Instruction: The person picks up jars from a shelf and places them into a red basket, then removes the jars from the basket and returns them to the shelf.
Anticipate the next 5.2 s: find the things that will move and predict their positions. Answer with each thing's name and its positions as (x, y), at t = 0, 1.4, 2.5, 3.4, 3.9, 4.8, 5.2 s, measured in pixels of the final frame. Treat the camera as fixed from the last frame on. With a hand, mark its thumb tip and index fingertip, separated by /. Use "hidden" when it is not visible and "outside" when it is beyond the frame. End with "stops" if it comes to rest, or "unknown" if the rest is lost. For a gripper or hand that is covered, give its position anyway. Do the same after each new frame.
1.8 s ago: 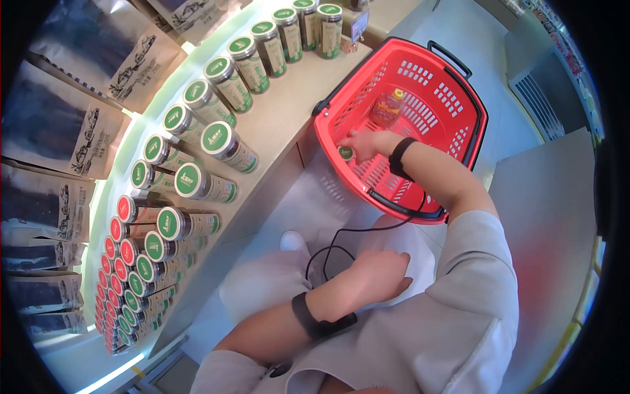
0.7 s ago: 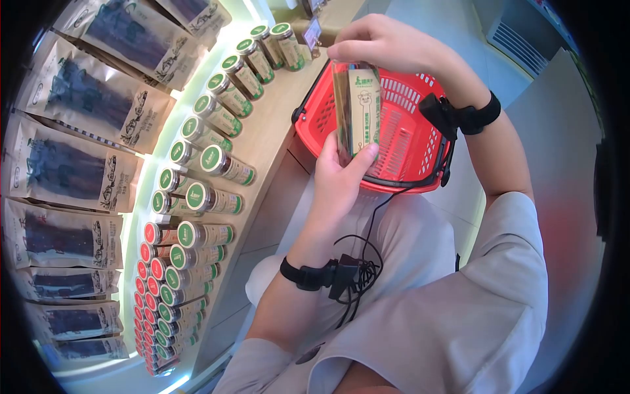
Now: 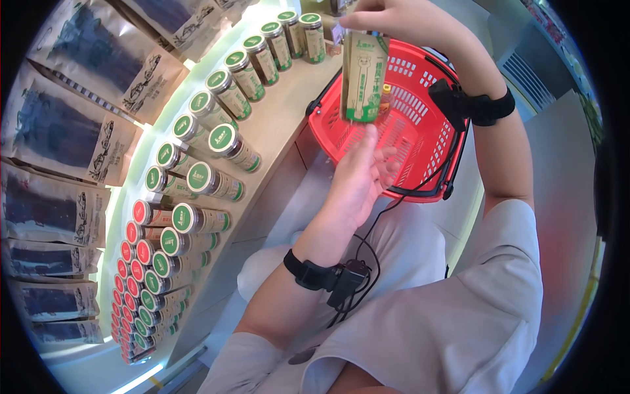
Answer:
red shopping basket: (399, 123) (399, 123) (406, 112) (410, 109) (412, 103) (416, 94) (420, 87)
green-lidded jar: (364, 77) (297, 50) stops
left hand: (367, 129)/(387, 136) (436, 203)/(431, 197) unknown
right hand: (344, 21)/(368, 26) (289, 36)/(294, 21) (400, 181)/(407, 163) (423, 183)/(428, 164) unknown

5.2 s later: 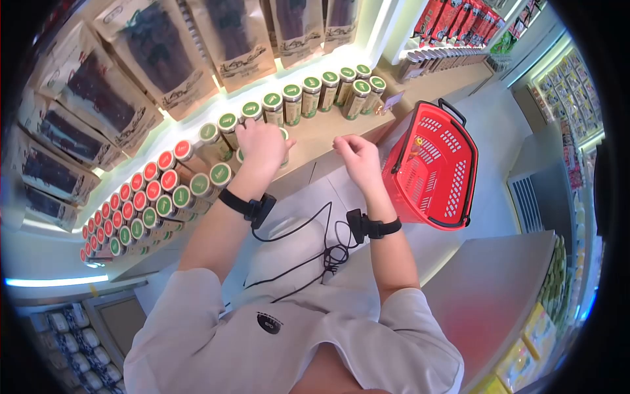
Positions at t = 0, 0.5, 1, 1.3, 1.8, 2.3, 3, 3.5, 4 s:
green-lidded jar: (282, 146) (288, 147) (337, 113) (341, 112) (343, 107) stops
green-lidded jar: (252, 160) (252, 160) (252, 160) (252, 160) (252, 160) (252, 160) (258, 161) (306, 141) (330, 113)
left hand: (293, 141)/(270, 134) (297, 147)/(285, 129) (349, 119)/(343, 96) (348, 114)/(348, 94) (347, 105)/(351, 87) (349, 103)/(345, 86) (267, 158)/(241, 145) (306, 148)/(314, 127) (335, 109)/(331, 94)
right hand: (339, 141)/(340, 143) (312, 162)/(318, 140) (332, 127)/(349, 114) (342, 144)/(355, 132) (323, 195)/(327, 179) (319, 202)/(321, 185) (312, 194)/(315, 179) (303, 163)/(306, 132) (320, 142)/(337, 119)

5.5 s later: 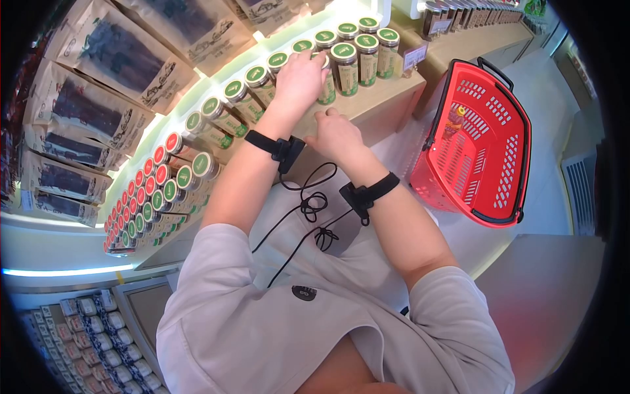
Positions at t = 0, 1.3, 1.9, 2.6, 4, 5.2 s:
green-lidded jar: (209, 167) (209, 167) (209, 167) (210, 173) (304, 92) (304, 87)
left hand: (327, 72)/(324, 55) (325, 80)/(321, 57) (327, 80)/(314, 52) (209, 173)/(199, 148) (307, 83)/(307, 61) (197, 177)/(190, 157)
right hand: (310, 140)/(321, 120) (311, 148)/(314, 133) (309, 151)/(315, 135) (301, 152)/(312, 137) (296, 129)/(306, 117) (276, 150)/(282, 134)

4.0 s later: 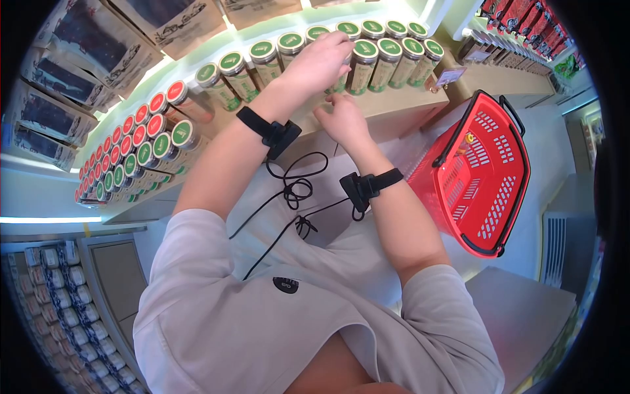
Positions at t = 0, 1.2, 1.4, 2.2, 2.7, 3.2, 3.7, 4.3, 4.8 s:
green-lidded jar: (193, 141) (201, 137) (238, 120) (304, 76) (313, 78) stops
green-lidded jar: (172, 153) (172, 153) (172, 153) (172, 153) (172, 153) (172, 153) (172, 153) (179, 155) (189, 158)
left hand: (347, 67)/(354, 45) (199, 136)/(194, 112) (229, 129)/(237, 98) (304, 70)/(317, 44) (315, 73)/(321, 48) (317, 72)/(316, 47) (195, 120)/(181, 99) (179, 150)/(167, 133) (185, 149)/(178, 137)
right hand: (317, 110)/(330, 100) (290, 127)/(299, 111) (279, 138)/(280, 101) (298, 127)/(318, 103) (291, 135)/(305, 117) (290, 141)/(303, 124) (290, 141)/(300, 124) (286, 142)/(293, 124) (280, 145)/(287, 126)

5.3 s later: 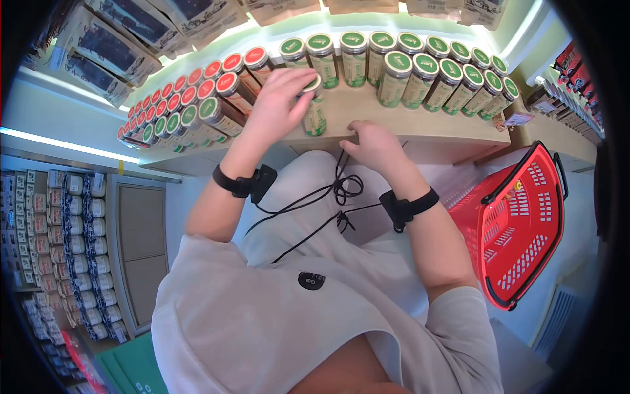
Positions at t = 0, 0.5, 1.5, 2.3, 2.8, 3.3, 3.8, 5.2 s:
green-lidded jar: (314, 106) (372, 85) (363, 78) stops
green-lidded jar: (222, 117) (222, 117) (222, 117) (242, 124) (327, 99) (332, 82) stops
left hand: (308, 94)/(313, 76) (373, 78)/(380, 65) (290, 83)/(284, 59) (246, 127)/(230, 112) (312, 89)/(311, 63) (332, 78)/(331, 51) (338, 79)/(335, 53) (204, 134)/(194, 116)
right hand: (346, 141)/(355, 131) (357, 131)/(365, 125) (358, 133)/(366, 122) (341, 134)/(346, 113) (326, 128)/(344, 90) (344, 128)/(357, 112) (343, 129)/(354, 114) (337, 136)/(344, 120)

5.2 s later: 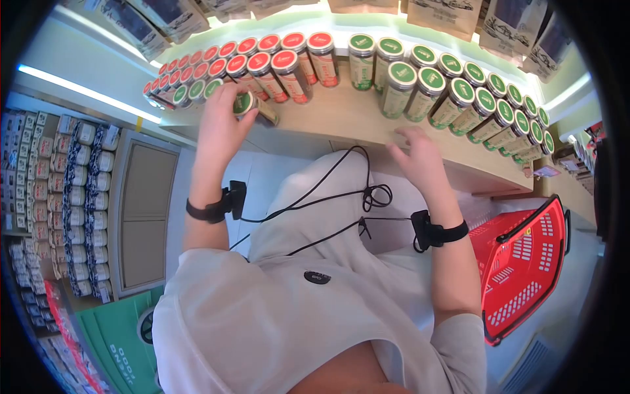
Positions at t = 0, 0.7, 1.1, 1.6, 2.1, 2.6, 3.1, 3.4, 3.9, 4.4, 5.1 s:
green-lidded jar: (254, 109) (354, 85) (371, 87) (369, 82) stops
green-lidded jar: (216, 93) (216, 93) (216, 93) (216, 93) (228, 104) (233, 106) (334, 123) (334, 111) (337, 82) (344, 80) (342, 79)
left hand: (252, 110)/(245, 88) (353, 88)/(361, 54) (371, 88)/(383, 61) (337, 80)/(324, 43) (230, 99)/(208, 88) (225, 110)/(215, 86) (290, 125)/(304, 72) (326, 109)/(326, 65) (340, 86)/(341, 51) (351, 79)/(344, 47) (360, 149)/(357, 144)
right hand: (389, 147)/(398, 131) (358, 159)/(382, 118) (358, 169)/(372, 126) (358, 166)/(372, 121) (361, 163)/(373, 122) (354, 159)/(365, 125) (365, 141)/(343, 130) (343, 149)/(354, 117) (337, 174)/(348, 143) (338, 174)/(347, 145) (353, 194)/(356, 171)

